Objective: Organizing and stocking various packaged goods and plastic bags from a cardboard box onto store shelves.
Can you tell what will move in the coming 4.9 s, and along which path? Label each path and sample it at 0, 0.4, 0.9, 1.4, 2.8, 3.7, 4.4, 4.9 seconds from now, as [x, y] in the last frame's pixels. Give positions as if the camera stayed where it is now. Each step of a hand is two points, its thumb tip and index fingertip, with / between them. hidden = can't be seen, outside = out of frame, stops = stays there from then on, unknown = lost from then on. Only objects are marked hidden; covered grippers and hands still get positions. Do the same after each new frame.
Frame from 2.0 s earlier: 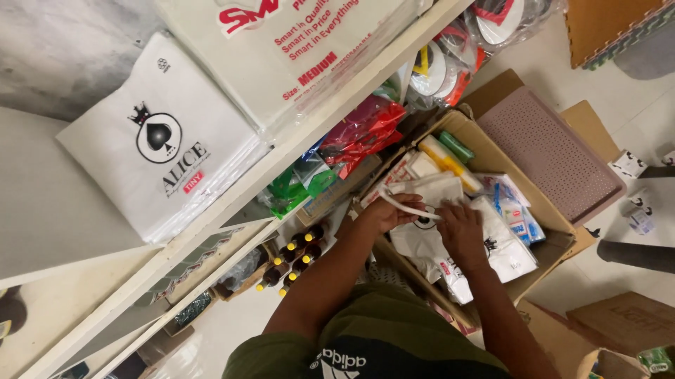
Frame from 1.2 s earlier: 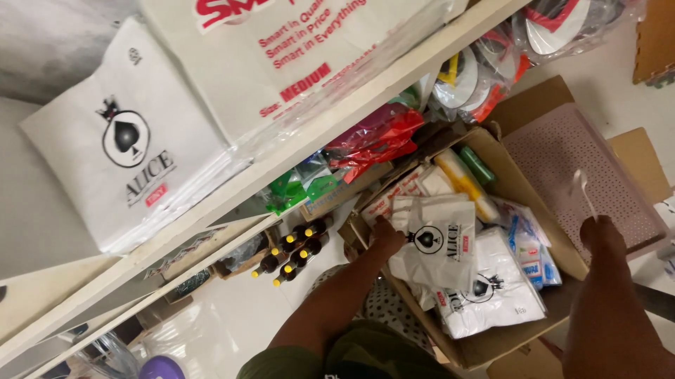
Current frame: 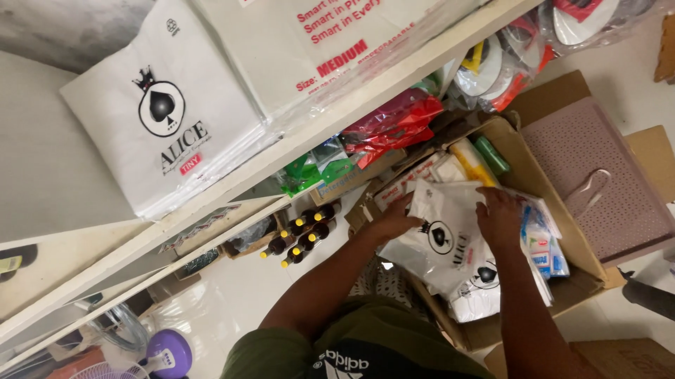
long white plastic tie strip: hidden hidden [550, 182] hidden [509, 339] [509, 339] hidden hidden
white ALICE plastic bag pack: [439, 237] [433, 249] [433, 246] [442, 240] [452, 267] [399, 245] [135, 178] [132, 136]
white ALICE plastic bag pack: hidden hidden hidden hidden [393, 205] hidden [267, 320] [267, 320]
white ALICE plastic bag pack: hidden hidden [494, 198] [472, 191] stops
left hand: [423, 224]/[422, 192] [413, 238]/[413, 210] [413, 232]/[414, 211] [417, 230]/[418, 218] [408, 230]/[417, 218] [323, 259]/[334, 242] [37, 272]/[50, 250] [92, 201]/[42, 186]
right hand: [478, 204]/[480, 187] [475, 189]/[480, 183] [574, 197]/[570, 196] [646, 211]/[638, 207] [460, 250]/[457, 241] [437, 257]/[436, 237] [154, 138]/[151, 115] [107, 86]/[125, 77]

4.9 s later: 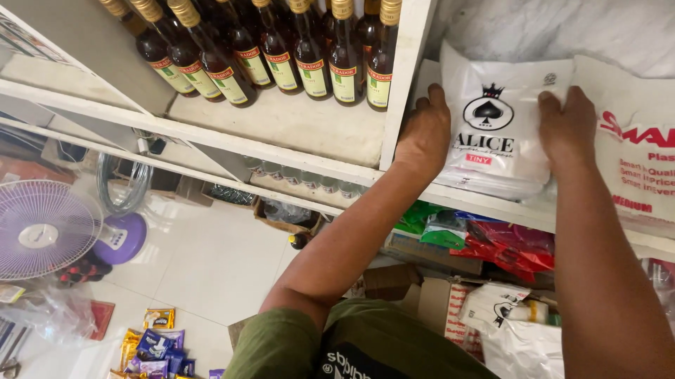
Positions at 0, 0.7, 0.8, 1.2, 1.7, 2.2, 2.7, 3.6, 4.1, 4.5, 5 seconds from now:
white ALICE plastic bag pack: [498, 121] [485, 129] [482, 129] [480, 128] [479, 127] [479, 132] [481, 130] [489, 136] stops
left hand: [434, 125]/[429, 92] [443, 128]/[430, 96] [462, 121]/[450, 86] [473, 110]/[449, 67] [482, 116]/[447, 68] [475, 115]/[448, 69] [465, 137]/[440, 94] [471, 108]/[457, 68] [484, 109]/[472, 82] unknown
right hand: [547, 95]/[551, 98] [529, 104]/[545, 101] [528, 104]/[544, 101] [530, 104]/[548, 103] [499, 111]/[513, 80] [488, 113]/[523, 83] [494, 114]/[531, 85] [497, 122]/[536, 92] [515, 122]/[537, 109] [596, 191]/[597, 184] [571, 373]/[566, 365]

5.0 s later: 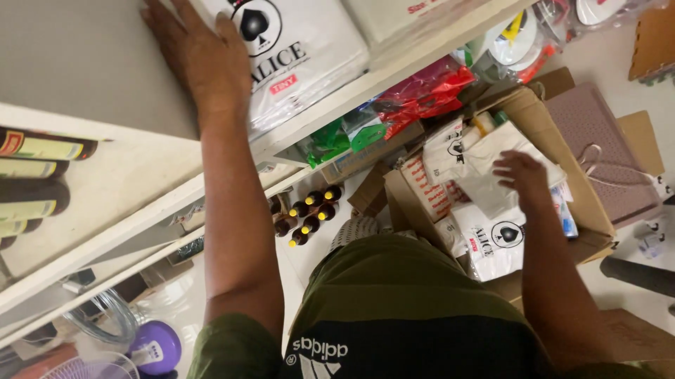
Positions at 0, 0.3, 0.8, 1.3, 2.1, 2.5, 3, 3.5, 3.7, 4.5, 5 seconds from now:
white ALICE plastic bag pack: [450, 151] [450, 151] [446, 156] [450, 158] [474, 178] [507, 190] [495, 174] [449, 122] [410, 103] outside [242, 21]
left hand: [220, 18]/outside [221, 16]/outside [361, 100]/[364, 90] [445, 149]/[449, 123] [459, 157]/[460, 147] [484, 194]/[479, 178] [485, 178]/[463, 148] [395, 133]/[386, 117] [337, 121]/[330, 95] outside [160, 69]/[77, 18]
right hand: [508, 157]/[502, 154] [473, 169]/[472, 160] [446, 138]/[456, 129] [461, 144]/[462, 138] [481, 171]/[454, 167] [489, 170]/[465, 164] [496, 153]/[478, 142] [490, 122]/[477, 103] [452, 115]/[449, 100] outside outside

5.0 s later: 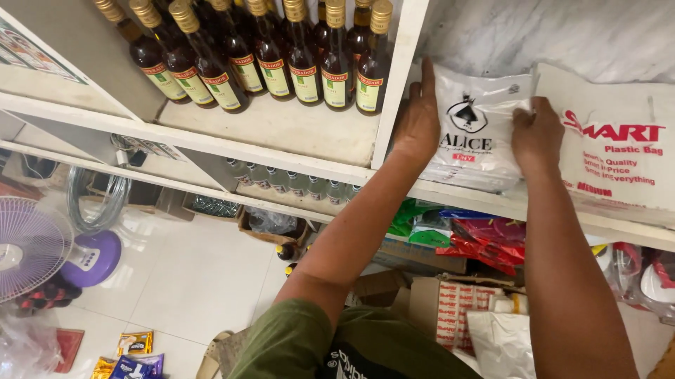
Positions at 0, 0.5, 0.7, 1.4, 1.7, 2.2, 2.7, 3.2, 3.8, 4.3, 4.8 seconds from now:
white ALICE plastic bag pack: [475, 126] [474, 128] [475, 128] [473, 128] [469, 130] [471, 131] [473, 132] [495, 144] stops
white ALICE plastic bag pack: [501, 344] [501, 344] [501, 344] [501, 344] [501, 344] [501, 344] [501, 344] [501, 344] [501, 344] [533, 378] [528, 367]
left hand: [422, 113]/[420, 60] [439, 91]/[424, 51] [432, 92]/[440, 58] [437, 100]/[431, 65] [457, 112]/[446, 78] [458, 119]/[444, 83] [459, 125]/[442, 90] [463, 104]/[453, 75] [482, 131]/[477, 100] [530, 311]/[541, 299] [465, 367]/[464, 364]
right hand: [518, 111]/[525, 106] [520, 97]/[522, 106] [525, 101]/[528, 107] [524, 100]/[532, 97] [478, 111]/[500, 83] [491, 117]/[515, 92] [494, 119]/[509, 98] [496, 108]/[513, 85] [643, 334]/[629, 332] outside outside

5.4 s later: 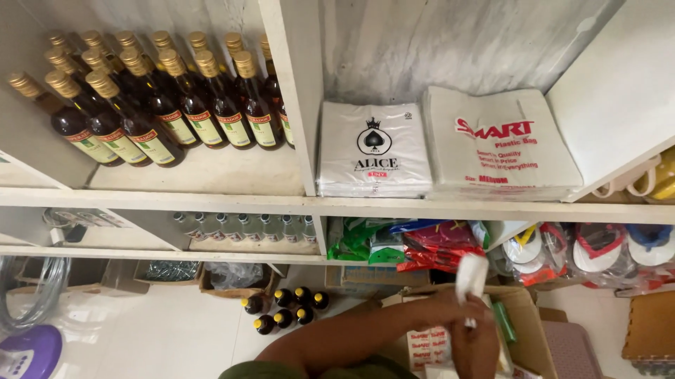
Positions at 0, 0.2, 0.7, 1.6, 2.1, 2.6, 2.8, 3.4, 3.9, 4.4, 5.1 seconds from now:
white ALICE plastic bag pack: [470, 282] [480, 281] [483, 281] [477, 283] [494, 260] [496, 223] [452, 225] [447, 203] [452, 201] [449, 205] [441, 213]
left hand: [483, 312]/[477, 296] [463, 257]/[470, 263] [472, 253]/[474, 251] [470, 255]/[480, 269] [442, 227]/[455, 228] [431, 209]/[436, 201] [431, 196]/[438, 190] [419, 170]/[421, 166] [432, 181]/[441, 175] [439, 178]/[449, 171] [384, 197]/[389, 197]
right hand: [460, 315]/[473, 304] [483, 308]/[491, 291] [517, 290]/[518, 280] [514, 305]/[485, 286] [534, 275]/[531, 266] [533, 267]/[527, 239] [543, 269]/[515, 233] [508, 193]/[503, 188] [499, 204]/[505, 176] [488, 210]/[487, 201] [492, 198]/[488, 191]

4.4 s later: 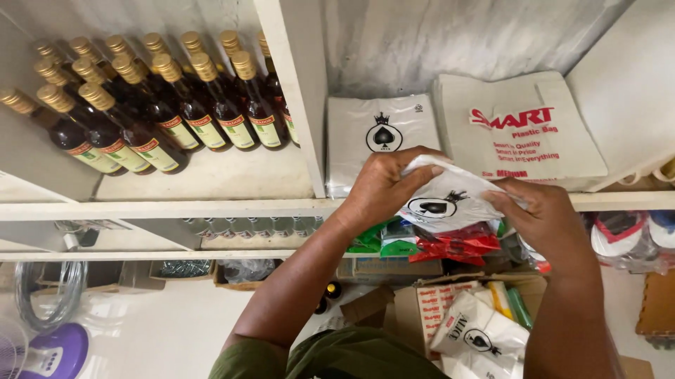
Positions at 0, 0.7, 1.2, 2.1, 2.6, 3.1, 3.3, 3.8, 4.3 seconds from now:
white ALICE plastic bag pack: [448, 197] [446, 201] [404, 116] [386, 131] [384, 142] [384, 141] [389, 144] stops
left hand: [437, 171]/[447, 162] [381, 191]/[386, 190] [345, 97]/[330, 90] [339, 141]/[324, 122] [351, 118]/[334, 91] [351, 118]/[334, 94] [361, 142]/[350, 118] [371, 175]/[363, 152] [385, 171]/[384, 146]
right hand: [489, 199]/[488, 189] [492, 185]/[488, 178] [437, 87]/[439, 92] [411, 108]/[420, 108] [390, 109]/[395, 87] [392, 106]/[397, 89] [405, 130]/[403, 108] [419, 172]/[419, 149] [556, 318]/[551, 324]

